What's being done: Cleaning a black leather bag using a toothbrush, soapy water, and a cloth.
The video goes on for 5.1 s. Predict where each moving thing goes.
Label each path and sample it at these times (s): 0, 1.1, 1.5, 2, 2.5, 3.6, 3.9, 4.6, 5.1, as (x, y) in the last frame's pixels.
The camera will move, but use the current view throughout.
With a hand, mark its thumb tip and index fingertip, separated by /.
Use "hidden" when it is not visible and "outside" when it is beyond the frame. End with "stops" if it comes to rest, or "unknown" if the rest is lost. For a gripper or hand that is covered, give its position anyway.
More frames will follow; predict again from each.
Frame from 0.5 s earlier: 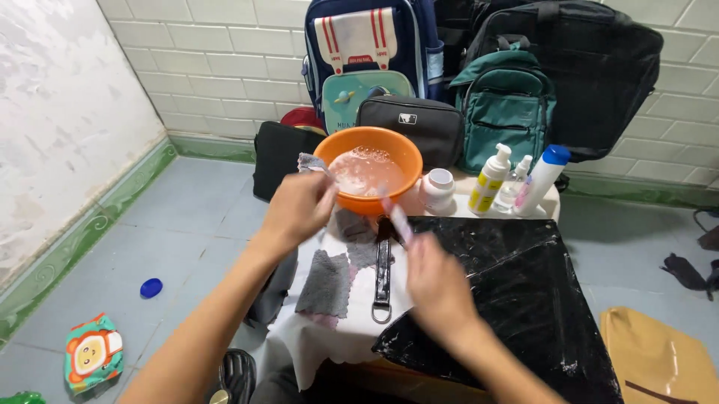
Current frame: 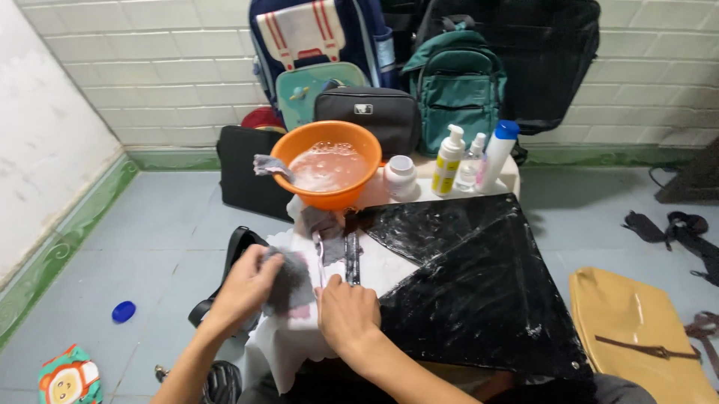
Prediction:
pink and white toothbrush: (320, 267) (334, 276) stops
gray and pink wiping cloth: (290, 285) (497, 232) (435, 266) (372, 313) (432, 386) (532, 270) (557, 353) outside outside
left hand: (278, 259)/(278, 265) (363, 365)/(372, 350) (346, 343)/(373, 339) (345, 341)/(370, 335) (338, 349)/(367, 348) (474, 357)/(489, 339) (479, 359)/(493, 343) outside/(546, 397) (520, 400)/(543, 399)
right hand: (323, 288)/(341, 294) (503, 248)/(486, 231) (443, 290)/(429, 270) (386, 338)/(373, 311) (458, 392)/(436, 368) (550, 279)/(532, 265) (574, 365)/(553, 341) (604, 403)/(577, 384) (576, 400)/(548, 383)

